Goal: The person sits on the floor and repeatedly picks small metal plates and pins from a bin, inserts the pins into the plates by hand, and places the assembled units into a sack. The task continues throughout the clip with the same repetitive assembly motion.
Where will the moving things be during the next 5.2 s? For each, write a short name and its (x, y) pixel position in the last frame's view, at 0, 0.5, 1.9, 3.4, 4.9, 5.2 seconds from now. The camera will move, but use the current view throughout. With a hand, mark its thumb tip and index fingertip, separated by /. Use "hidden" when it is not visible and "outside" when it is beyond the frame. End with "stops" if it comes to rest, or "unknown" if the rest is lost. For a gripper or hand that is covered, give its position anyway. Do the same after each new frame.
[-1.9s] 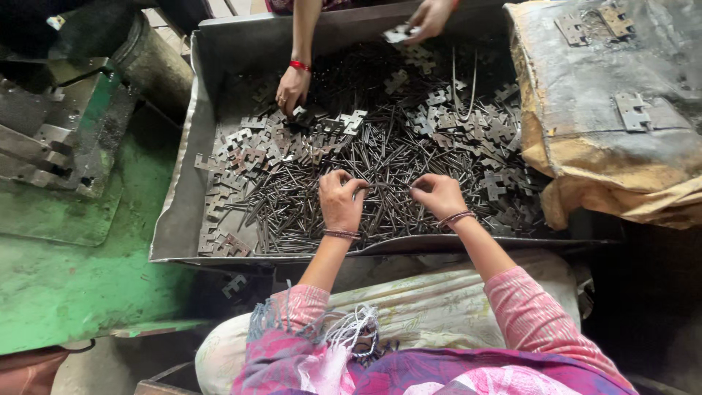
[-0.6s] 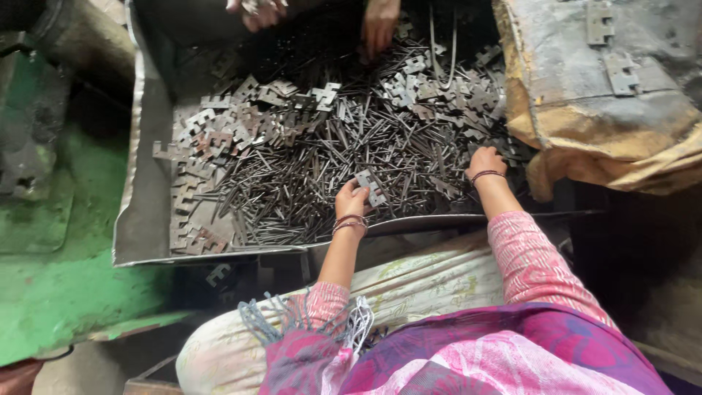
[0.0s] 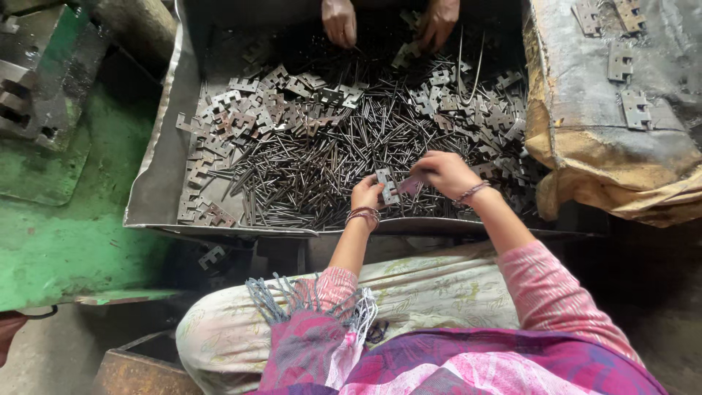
dark notched hinge plate: (411, 183) (392, 195) (393, 178) hidden (423, 188) (422, 179)
left hand: (382, 183)/(384, 174) (385, 188)/(391, 181) (390, 181)/(391, 169) (442, 197)/(443, 199) (280, 161)/(273, 141) (280, 169)/(267, 155)
right hand: (423, 179)/(415, 172) (389, 181)/(383, 175) (393, 197)/(405, 166) (473, 184)/(470, 172) (432, 191)/(432, 185) (429, 186)/(430, 179)

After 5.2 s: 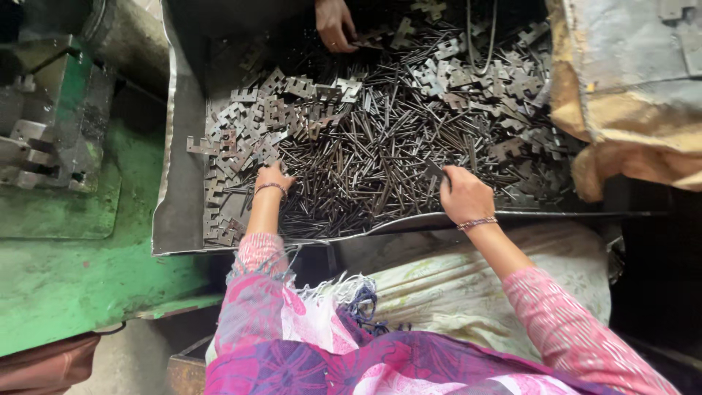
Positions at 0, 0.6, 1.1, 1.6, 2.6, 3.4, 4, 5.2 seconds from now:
dark notched hinge plate: (435, 171) (429, 156) (424, 163) (422, 162) (426, 162) (442, 163) (402, 175) (422, 158)
notched steel hinge plate: (269, 156) (284, 173) (363, 168) (366, 174) hidden (394, 175) (395, 163) (417, 155)
left hand: (293, 178)/(279, 165) (296, 186)/(281, 174) (351, 169)/(350, 161) (364, 176)/(358, 162) (400, 179)/(405, 173) (395, 173)/(396, 167) (393, 167)/(398, 165) (425, 162)/(432, 156)
right hand: (444, 178)/(445, 169) (444, 170)/(447, 164) (441, 178)/(442, 170) (440, 179)/(443, 172) (447, 175)/(449, 168) (443, 177)/(445, 168) (412, 193)/(409, 187) (433, 184)/(432, 164)

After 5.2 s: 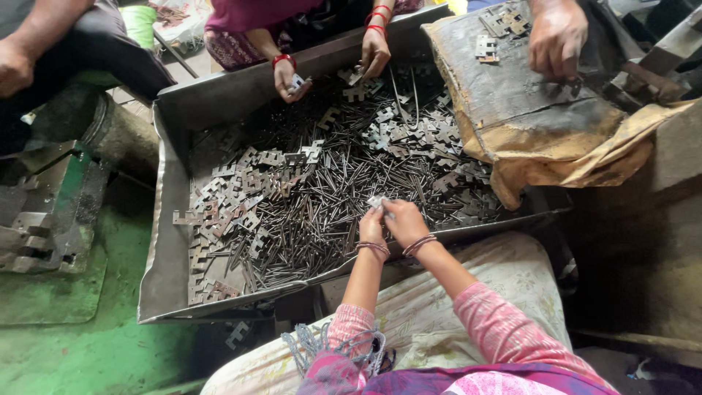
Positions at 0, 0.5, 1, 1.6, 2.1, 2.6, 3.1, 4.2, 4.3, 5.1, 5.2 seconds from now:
dark notched hinge plate: (381, 206) hidden hidden (553, 112) (553, 112) (553, 112) hidden hidden hidden hidden hidden
notched steel hinge plate: (375, 203) hidden hidden (544, 102) (544, 102) (544, 102) hidden hidden hidden hidden hidden
notched steel hinge plate: hidden hidden hidden (266, 229) (312, 215) (386, 206) (357, 207) (352, 216) (353, 216) (362, 210) (361, 209)
notched steel hinge plate: hidden hidden hidden hidden hidden hidden (425, 206) (364, 218) (357, 223) (370, 219) (369, 218)
left hand: (380, 205)/(385, 200) (331, 218)/(333, 211) (260, 265)/(250, 258) (269, 230)/(264, 225) (312, 220)/(312, 210) (380, 209)/(380, 208) (369, 211)/(359, 204) (361, 215)/(358, 211) (355, 213)/(358, 212) (362, 213)/(364, 205) (362, 213)/(364, 205)

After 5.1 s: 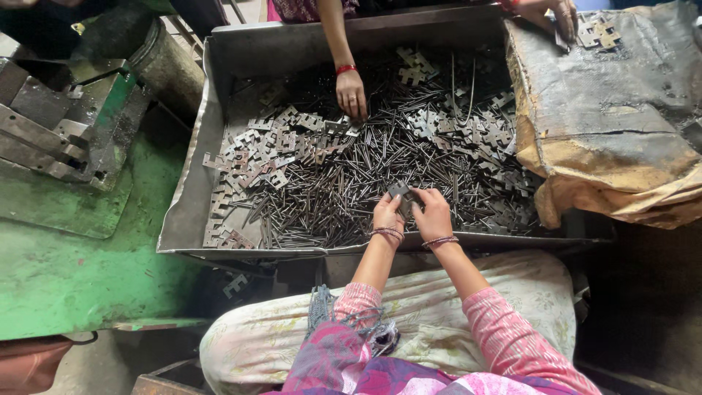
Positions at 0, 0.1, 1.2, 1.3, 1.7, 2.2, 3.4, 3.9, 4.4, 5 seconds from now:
notched steel hinge plate: (397, 192) (397, 190) (406, 198) (405, 198) (402, 195) (423, 188) (415, 188) (514, 138) (568, 135) (625, 130)
notched steel hinge plate: (408, 203) (408, 201) (411, 210) (411, 211) (408, 203) hidden (425, 199) (515, 147) (580, 136) (651, 125)
left hand: (397, 194)/(400, 187) (397, 195)/(401, 188) (403, 199)/(409, 192) (407, 199)/(411, 191) (406, 197)/(408, 189) (437, 192)/(426, 191) (413, 192)/(416, 176) (427, 163)/(431, 151) (289, 177)/(285, 174) (281, 195)/(278, 182)
right hand: (413, 205)/(413, 189) (414, 203)/(414, 189) (426, 208)/(417, 199) (427, 204)/(418, 195) (405, 215)/(411, 195) (426, 203)/(430, 200) (430, 215)/(426, 186) (515, 161)/(522, 136) unknown

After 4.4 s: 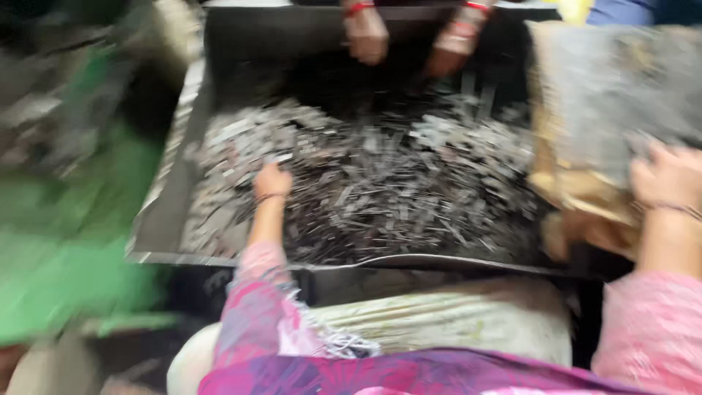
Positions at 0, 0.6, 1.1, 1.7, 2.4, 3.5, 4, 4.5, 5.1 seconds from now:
notched steel hinge plate: (589, 155) (647, 152) (637, 135) hidden hidden hidden hidden hidden hidden
notched steel hinge plate: (608, 163) (681, 152) (655, 143) (661, 146) hidden hidden hidden hidden hidden
dark notched hinge plate: hidden (276, 176) (294, 172) hidden hidden (363, 222) (362, 217) (342, 205) hidden
shiny notched hinge plate: hidden hidden hidden hidden hidden (494, 154) (425, 187) (416, 189) (415, 188)
left hand: (283, 175)/(279, 171) (275, 193)/(272, 178) (300, 181)/(292, 168) (364, 188)/(371, 179) (385, 197)/(384, 196) (359, 227)/(365, 216) (363, 218)/(365, 211) (351, 213)/(344, 199) (367, 189)/(369, 188)

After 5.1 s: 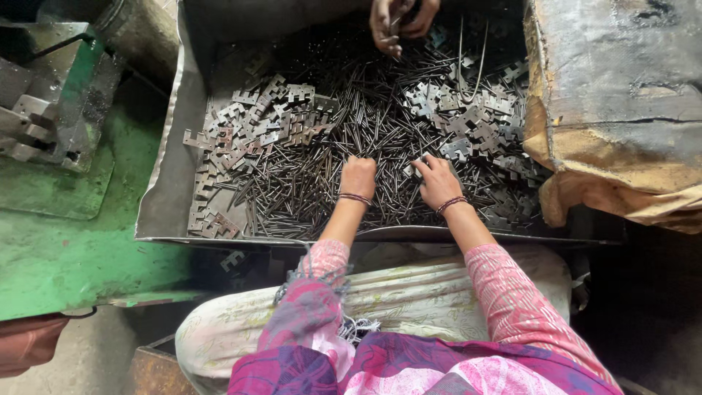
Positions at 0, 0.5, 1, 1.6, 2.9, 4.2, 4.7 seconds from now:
dark notched hinge plate: hidden hidden (343, 186) (348, 188) (370, 185) hidden hidden
shiny notched hinge plate: (415, 167) (422, 167) (415, 171) (416, 168) (371, 205) hidden hidden
left hand: (366, 169)/(368, 167) (373, 166)/(372, 167) (357, 192)/(351, 183) (357, 188)/(355, 182) (374, 183)/(379, 181) (250, 172)/(243, 157) (257, 177)/(252, 173)
right hand: (425, 184)/(414, 162) (429, 182)/(415, 162) (426, 179)/(420, 166) (426, 174)/(428, 169) (371, 215)/(373, 190) unknown

